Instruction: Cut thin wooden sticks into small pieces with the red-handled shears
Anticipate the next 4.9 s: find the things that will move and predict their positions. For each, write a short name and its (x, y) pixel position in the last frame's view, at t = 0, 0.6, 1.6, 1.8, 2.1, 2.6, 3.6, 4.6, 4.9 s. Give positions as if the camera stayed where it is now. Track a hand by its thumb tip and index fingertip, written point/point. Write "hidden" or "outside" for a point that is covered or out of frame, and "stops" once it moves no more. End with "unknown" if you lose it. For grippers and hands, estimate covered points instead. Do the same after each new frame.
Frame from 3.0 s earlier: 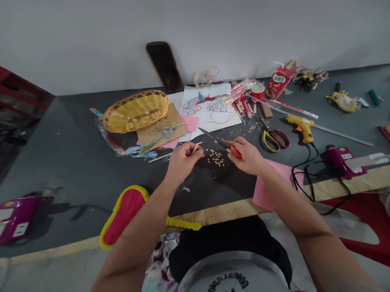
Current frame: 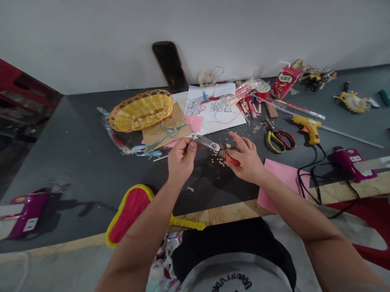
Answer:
red-handled shears: (221, 151) (220, 153) (221, 155) (221, 154) (222, 156) (223, 152) (223, 152) (227, 147) (228, 143)
short thin wooden stick: (192, 141) (194, 144) (197, 145) (196, 147) (199, 147) (199, 146) (200, 147) (203, 151) (206, 151)
left hand: (196, 140)/(199, 145) (200, 143)/(203, 148) (202, 145)/(204, 151) (202, 146)/(205, 150) (208, 149)/(204, 154) (208, 147)/(204, 149) (208, 147)/(202, 151) (210, 149)/(208, 155) (209, 152)/(208, 153)
right hand: (227, 161)/(223, 154) (224, 162)/(221, 157) (232, 163)/(222, 149) (232, 163)/(222, 145) (233, 164)/(222, 146) (235, 161)/(225, 145) (235, 161)/(225, 145) (237, 156)/(229, 144) (235, 150)/(232, 140)

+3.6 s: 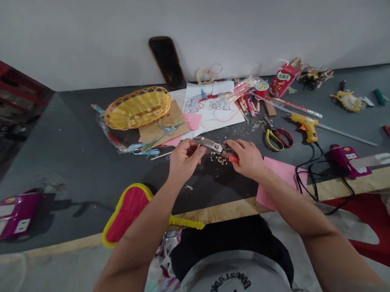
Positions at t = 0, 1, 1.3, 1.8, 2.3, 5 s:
red-handled shears: (222, 150) (226, 145) (227, 141) (241, 130) (249, 120) hidden
short thin wooden stick: (199, 145) (202, 149) (204, 149) (196, 133) (196, 92) (209, 103)
left hand: (206, 145)/(201, 149) (209, 147)/(207, 153) (208, 150)/(207, 152) (202, 132)/(202, 131) (197, 96)/(198, 95) (216, 113)/(216, 111)
right hand: (234, 159)/(224, 144) (236, 154)/(228, 142) (234, 148)/(231, 139) (238, 139)/(240, 132) (245, 130)/(247, 134) unknown

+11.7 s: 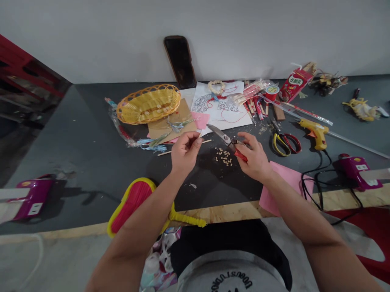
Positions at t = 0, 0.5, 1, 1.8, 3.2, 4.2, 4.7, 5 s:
red-handled shears: (229, 142) (226, 147) (227, 148) (226, 147) (225, 149) (227, 153) stops
short thin wooden stick: (197, 138) (198, 139) (201, 140) (198, 136) (202, 139) (203, 144) stops
left hand: (203, 138)/(200, 137) (203, 139)/(200, 138) (204, 140)/(202, 140) (202, 138)/(201, 137) (209, 140)/(206, 144) (212, 146)/(209, 148) stops
right hand: (238, 155)/(232, 149) (235, 158)/(228, 155) (236, 158)/(231, 158) (235, 157)/(229, 153) (235, 158)/(229, 153) (237, 163)/(228, 148) (237, 164)/(227, 146) (237, 163)/(227, 150)

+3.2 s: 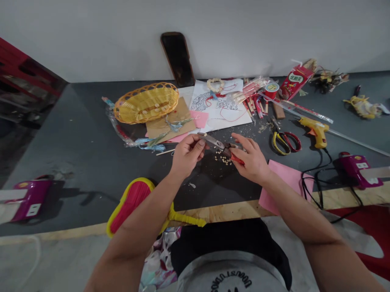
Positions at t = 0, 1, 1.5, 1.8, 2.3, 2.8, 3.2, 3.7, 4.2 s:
left hand: (208, 140)/(205, 144) (211, 146)/(208, 148) stops
right hand: (235, 157)/(228, 153) (236, 162)/(227, 147) (237, 163)/(226, 145) (236, 162)/(227, 149) (236, 160)/(227, 144) (237, 162)/(227, 145) (237, 162)/(227, 147) (237, 162)/(227, 143) (235, 162)/(227, 146)

